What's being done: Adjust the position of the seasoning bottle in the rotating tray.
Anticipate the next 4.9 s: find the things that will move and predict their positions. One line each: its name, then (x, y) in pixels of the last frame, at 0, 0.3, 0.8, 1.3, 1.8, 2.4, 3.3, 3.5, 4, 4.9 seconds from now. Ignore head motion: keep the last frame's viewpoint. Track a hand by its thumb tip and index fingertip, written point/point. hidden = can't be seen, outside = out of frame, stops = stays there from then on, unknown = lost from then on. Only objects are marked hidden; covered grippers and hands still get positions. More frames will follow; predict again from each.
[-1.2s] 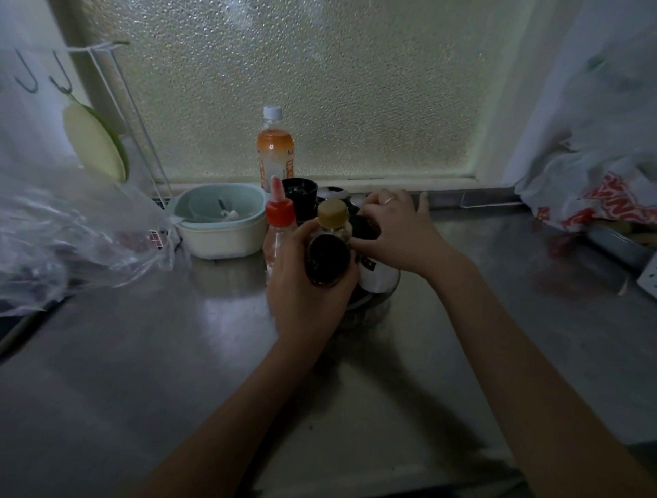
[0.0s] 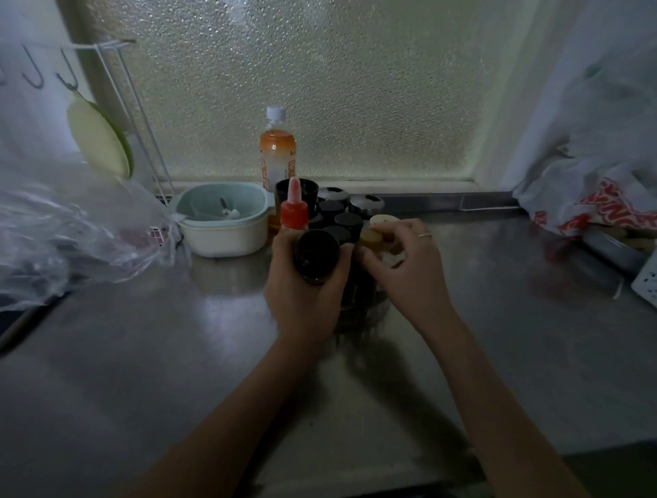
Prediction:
red-capped sauce bottle: (293, 232) (292, 229) (334, 164) (331, 152) (279, 220) (280, 245) (280, 239) stops
black-capped spice jar: (316, 259) (277, 247) (251, 225) (284, 247) hidden hidden hidden hidden hidden hidden
yellow-capped seasoning bottle: (370, 252) (369, 256) (368, 266) stops
round rotating tray of spice jars: (349, 293) (349, 293) (349, 293) (349, 293) (349, 293) (349, 293) (343, 291) (341, 290) (339, 292) (348, 247)
left hand: (351, 248)/(320, 238) (307, 226)/(284, 222) (269, 212)/(252, 207) (315, 248)/(296, 229) (256, 248)/(255, 268) (291, 257)/(260, 230) (338, 291)/(311, 302) (337, 288)/(307, 298) (300, 252)/(287, 284) (300, 234)/(291, 232)
right hand: (360, 249)/(368, 226) (307, 215)/(308, 187) (371, 108)/(378, 109) (370, 104)/(380, 105) (265, 176)/(279, 157) (372, 167)/(364, 169) (364, 279)/(382, 256) (362, 277)/(389, 252) (381, 276)/(390, 271) (397, 235)/(395, 238)

